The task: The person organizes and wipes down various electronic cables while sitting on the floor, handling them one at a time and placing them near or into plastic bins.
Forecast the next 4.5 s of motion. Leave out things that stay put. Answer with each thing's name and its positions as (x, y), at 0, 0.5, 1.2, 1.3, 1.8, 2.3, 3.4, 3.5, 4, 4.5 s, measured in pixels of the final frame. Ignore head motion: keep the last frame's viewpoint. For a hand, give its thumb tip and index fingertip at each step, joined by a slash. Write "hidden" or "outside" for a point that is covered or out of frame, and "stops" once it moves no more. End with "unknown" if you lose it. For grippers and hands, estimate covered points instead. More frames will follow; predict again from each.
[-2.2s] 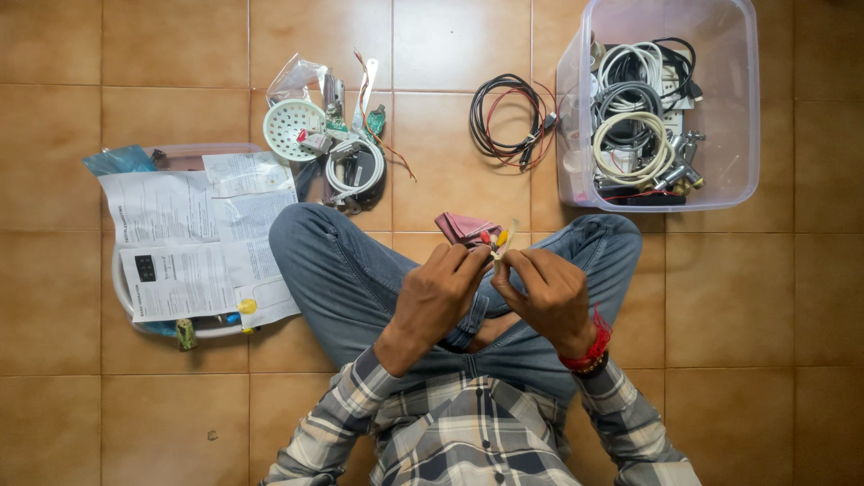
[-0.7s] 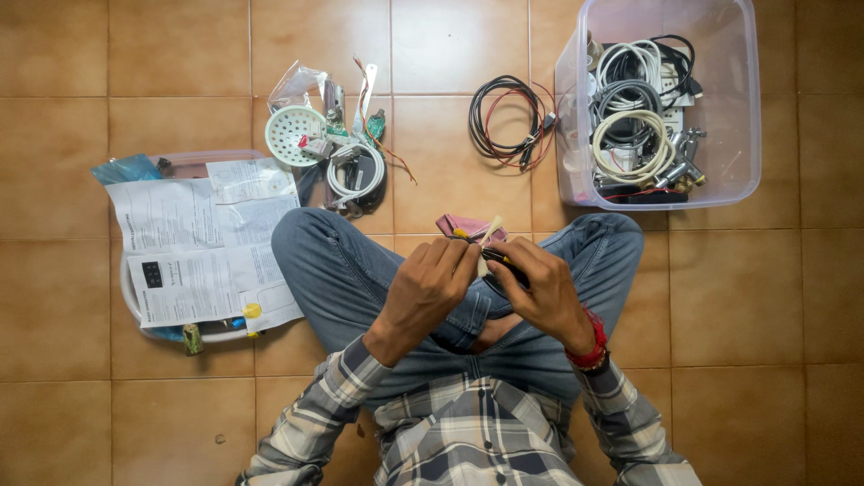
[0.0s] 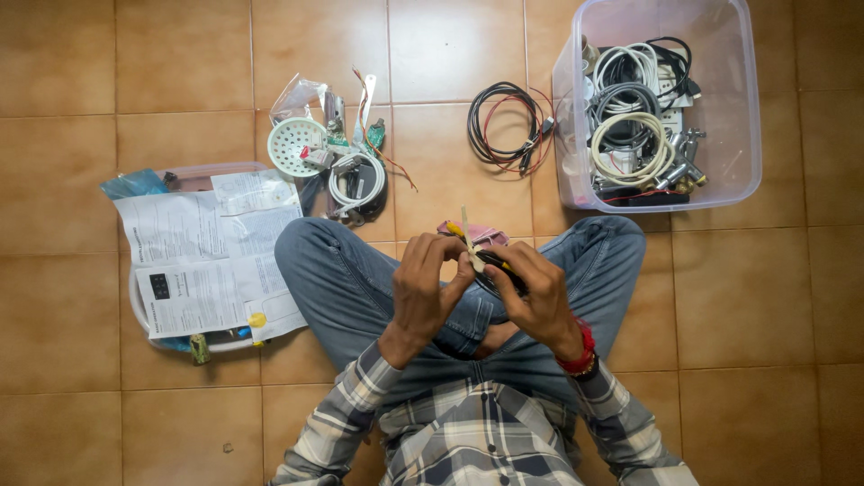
black RCA cable with colored plugs: (491, 259) (496, 251) (494, 243) (495, 245) (496, 246) (499, 237) (506, 238) stops
cream-colored tie strip: (471, 248) (482, 241) (487, 242) (487, 241) (488, 243) (491, 238) (499, 237) stops
left hand: (467, 254)/(459, 250) (475, 257)/(469, 244) (471, 252)/(467, 240) (480, 255)/(469, 242) (480, 250)/(471, 245) (476, 255)/(477, 237) (484, 250)/(483, 236) (489, 250)/(486, 237) stops
right hand: (488, 266)/(489, 247) (498, 258)/(500, 240) (498, 256)/(502, 238) (499, 257)/(501, 239) (499, 258)/(503, 241) (502, 253)/(507, 237) (510, 249)/(517, 236) stops

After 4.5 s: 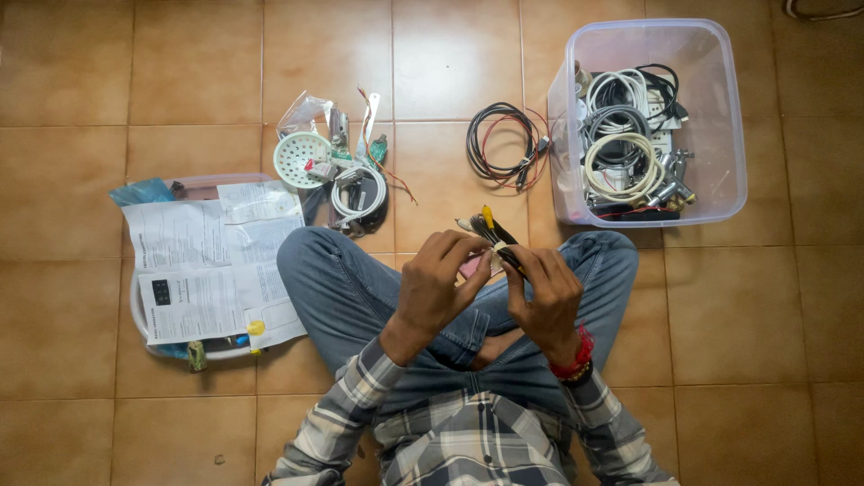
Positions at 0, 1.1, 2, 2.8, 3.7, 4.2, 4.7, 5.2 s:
cream-colored tie strip: (497, 247) (495, 251) (495, 244) (496, 245) (512, 240) (494, 230) (498, 240) (506, 245)
left hand: (489, 255)/(485, 246) (487, 254)/(480, 250) (486, 246)/(478, 242) (469, 250)/(482, 259) (507, 245)/(503, 235) (501, 248)/(498, 231) (511, 255)/(496, 248) (504, 257)/(493, 251)

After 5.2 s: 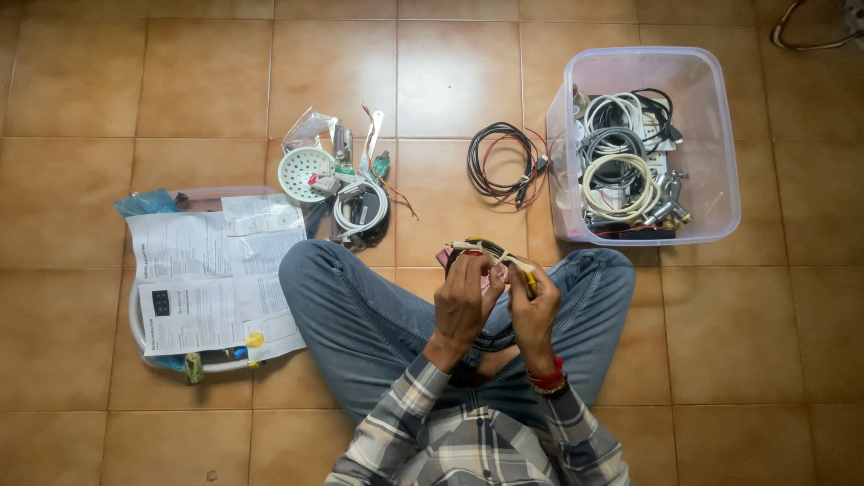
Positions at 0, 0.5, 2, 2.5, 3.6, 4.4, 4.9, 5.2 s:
black RCA cable with colored plugs: (497, 254) (498, 245) (511, 244) (506, 246) (519, 245) (531, 255) (476, 232) (490, 224)
cream-colored tie strip: (502, 259) (511, 254) (517, 256) (516, 255) (523, 250) (412, 231) (399, 246) (399, 246)
left hand: (501, 270)/(489, 264) (506, 262)/(499, 247) (511, 270)/(499, 259) (511, 265)/(508, 259) (512, 256)/(513, 251) (403, 233)/(397, 233) (446, 238)/(443, 236) (471, 273)/(462, 269)
right hand: (512, 268)/(509, 261) (520, 264)/(516, 257) (527, 259)/(521, 266) (524, 257)/(519, 261) (534, 253)/(536, 247) (563, 241)/(551, 240) (514, 215)/(515, 205) (521, 216)/(532, 212)

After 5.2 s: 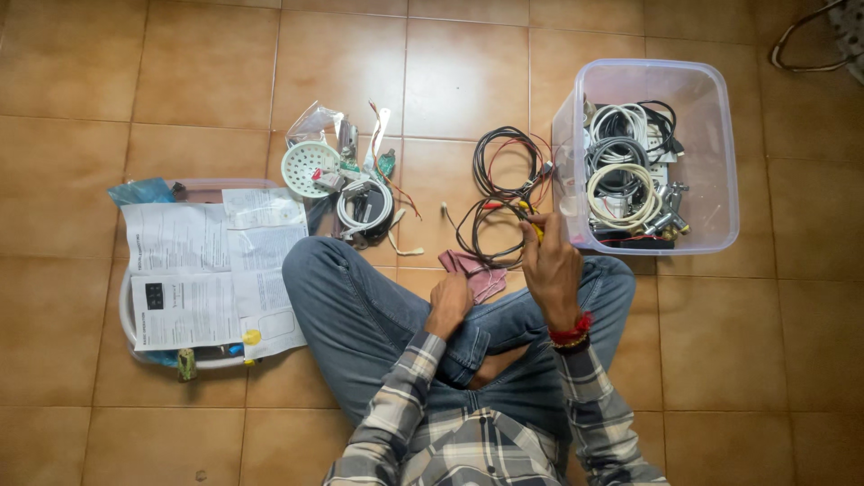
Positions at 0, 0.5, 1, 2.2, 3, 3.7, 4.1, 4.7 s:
black RCA cable with colored plugs: (497, 232) (508, 241) (519, 250) (517, 238) (547, 246) (555, 258) (566, 250) (558, 216)
pink cloth: (475, 277) (476, 279) (490, 289) (572, 304) (544, 299) (574, 318) (561, 304) (596, 306)
left hand: (468, 282)/(459, 277) (460, 274)/(443, 259) (470, 252)/(454, 247) (552, 277)/(555, 269) (497, 252)/(495, 255) (503, 257)/(495, 259) (490, 242)/(478, 247) (489, 229)/(492, 227)
right hand: (529, 226)/(538, 223) (577, 257)/(580, 253) (659, 283)/(639, 284) (582, 269)/(581, 259) (667, 253)/(670, 237) (617, 248)/(620, 278) (750, 244)/(725, 263) (648, 213)/(623, 217)

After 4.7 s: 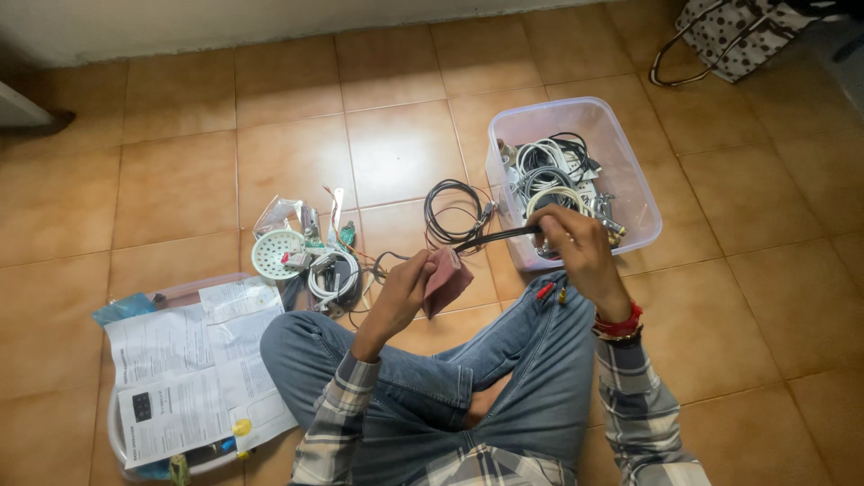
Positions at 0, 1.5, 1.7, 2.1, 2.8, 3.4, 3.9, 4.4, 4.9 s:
black RCA cable with colored plugs: (483, 240) (465, 245) (477, 236) (483, 233) (516, 235) (492, 243) (503, 273) (469, 273) (479, 281)
pink cloth: (445, 279) (436, 268) (415, 271) (412, 267) (404, 281) (419, 282) (410, 277) (327, 259) (446, 257)
left hand: (431, 266)/(436, 264) (422, 265)/(414, 259) (397, 268)/(393, 260) (396, 261)/(391, 257) (389, 267)/(384, 264) (402, 280)/(394, 270) (391, 275)/(393, 265) (304, 270)/(316, 259) (429, 255)/(447, 247)
right hand: (548, 220)/(533, 228) (484, 238)/(479, 234) (554, 217)/(544, 211) (519, 229)/(517, 201) (658, 212)/(644, 226) (505, 238)/(504, 241) (559, 253)/(540, 235) (484, 254)/(469, 257) (465, 271)/(463, 268)

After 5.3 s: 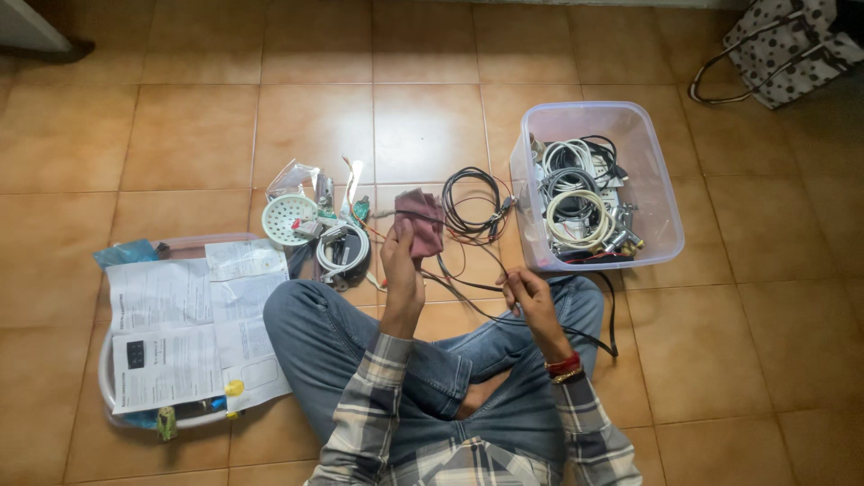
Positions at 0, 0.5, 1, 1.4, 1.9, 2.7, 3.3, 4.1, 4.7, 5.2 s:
black RCA cable with colored plugs: (486, 288) (497, 293) (499, 298) (507, 294) (510, 275) (494, 291) (491, 293) (524, 280) (527, 283) (528, 305)
pink cloth: (420, 223) (476, 261) (465, 260) (460, 272) (491, 308) (430, 250) (460, 260) (496, 286) (496, 298) (509, 296)
left hand: (404, 225)/(416, 218) (457, 259)/(472, 245) (460, 258)/(467, 247) (433, 262)/(461, 248) (491, 321)/(498, 292) (398, 257)/(419, 236) (438, 261)/(458, 245) (484, 275)/(492, 281) (486, 287)/(494, 291) (499, 286)/(507, 292)
right hand: (509, 274)/(496, 283) (489, 267)/(489, 267) (493, 282)/(488, 273) (518, 279)/(503, 282) (507, 280)/(507, 275) (506, 324)/(488, 310) (505, 281)/(507, 263) (570, 195)/(570, 194) (564, 212)/(559, 213) (528, 245)/(522, 254)

